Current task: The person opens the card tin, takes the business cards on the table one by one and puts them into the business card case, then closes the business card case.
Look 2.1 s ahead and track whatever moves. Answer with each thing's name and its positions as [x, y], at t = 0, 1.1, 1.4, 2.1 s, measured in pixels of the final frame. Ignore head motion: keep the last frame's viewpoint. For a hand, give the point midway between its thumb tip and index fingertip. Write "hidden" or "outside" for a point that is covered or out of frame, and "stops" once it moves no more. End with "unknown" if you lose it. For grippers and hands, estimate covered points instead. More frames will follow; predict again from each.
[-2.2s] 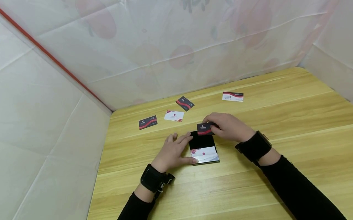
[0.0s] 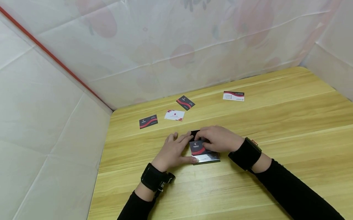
right hand: [202, 144] [205, 152] [204, 149] unknown

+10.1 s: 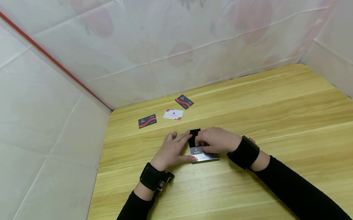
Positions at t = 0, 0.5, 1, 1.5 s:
right hand: [202, 150] [203, 152] [204, 141] unknown

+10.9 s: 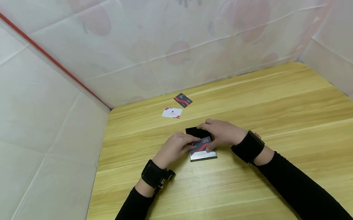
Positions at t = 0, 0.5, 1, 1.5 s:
left hand: [200, 145] [202, 149] [201, 152] unknown

